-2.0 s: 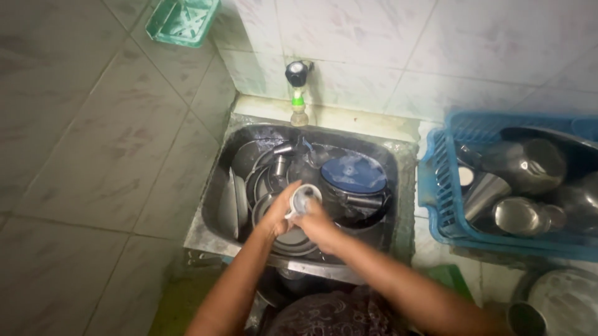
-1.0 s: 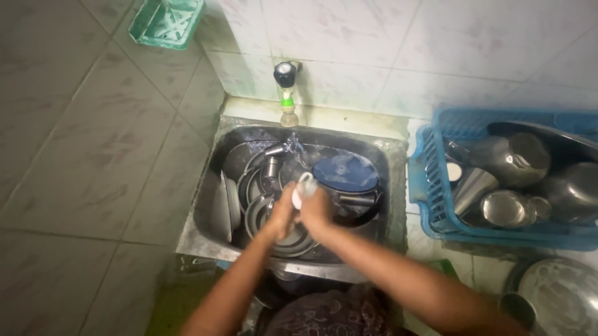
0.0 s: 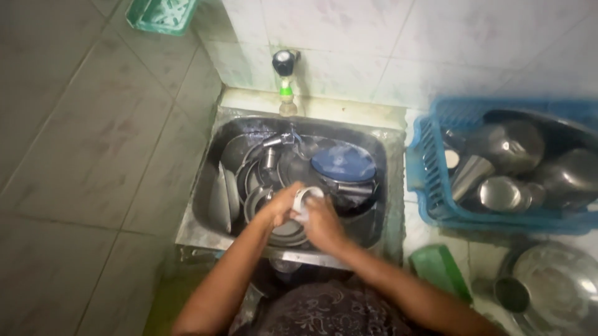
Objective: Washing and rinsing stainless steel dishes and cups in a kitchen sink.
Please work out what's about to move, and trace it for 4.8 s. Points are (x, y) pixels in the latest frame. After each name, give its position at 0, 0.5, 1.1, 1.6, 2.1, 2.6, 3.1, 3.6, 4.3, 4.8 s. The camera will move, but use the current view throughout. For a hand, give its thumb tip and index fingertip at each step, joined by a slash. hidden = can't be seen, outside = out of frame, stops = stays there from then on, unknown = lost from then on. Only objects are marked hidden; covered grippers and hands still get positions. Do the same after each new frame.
small white cup: (307, 202) (449, 235) (516, 274) (570, 306) stops
stainless steel tumbler: hidden hidden (285, 205) (290, 195) (315, 202) (338, 217) (311, 203) (279, 217) (288, 205) (288, 205)
gray mesh scrubber: (309, 199) (478, 231) (507, 264) (530, 290) (428, 259) (413, 269) (349, 227) (322, 209) (320, 170) (321, 152)
left hand: (303, 184)/(311, 193) (299, 197)/(290, 194) (277, 192)/(272, 192) (285, 179)/(295, 186) (309, 180)/(322, 195) (334, 195)/(342, 195) (302, 193)/(310, 194) (268, 209)/(278, 210) (280, 138)/(268, 136) (291, 66)/(291, 60)
right hand: (302, 217)/(302, 202) (440, 209)/(439, 224) (549, 273)/(548, 279) (522, 287)/(522, 283) (433, 282)/(415, 254) (430, 263)/(426, 249) (359, 243)/(358, 230) (328, 233)/(325, 229) (326, 165)/(321, 157) (318, 147)/(314, 138)

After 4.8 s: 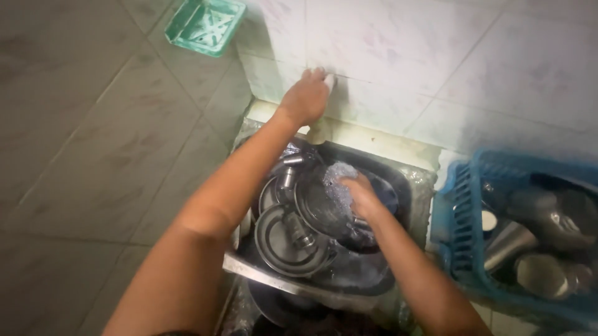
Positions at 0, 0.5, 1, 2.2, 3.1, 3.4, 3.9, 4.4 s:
stainless steel tumbler: (300, 232) (300, 232) (300, 232) (300, 232) (308, 236) (308, 233) (322, 242) (324, 245)
gray mesh scrubber: (340, 185) (320, 175) (307, 165) (342, 224) (431, 334) (422, 324) (422, 320) (339, 261)
green rectangular soap container: outside outside outside outside outside outside (431, 334) outside
left hand: (323, 95)/(324, 88) (317, 88)/(305, 104) (326, 77)/(308, 88) (316, 104)/(327, 92) (299, 233)/(311, 226) (301, 250)/(312, 221) (326, 232)/(325, 235) (328, 225)/(334, 230)
right hand: (337, 180)/(335, 169) (319, 171)/(315, 161) (300, 170)/(304, 167) (340, 225)/(339, 225) outside/(429, 330) outside/(415, 332) (428, 330)/(428, 319) (326, 268)/(328, 257)

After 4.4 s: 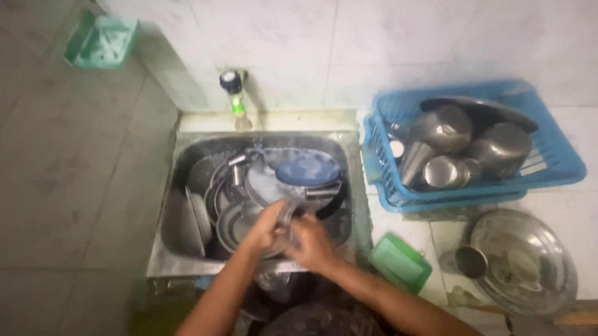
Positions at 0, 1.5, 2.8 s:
stainless steel tumbler: (288, 220) (277, 204) (280, 208)
gray mesh scrubber: (297, 222) (274, 188) hidden
left hand: (286, 201)/(294, 205) (258, 189)/(264, 188) (269, 206)/(275, 202)
right hand: (287, 232)/(287, 223) (272, 186)/(269, 193) (281, 221)/(274, 193)

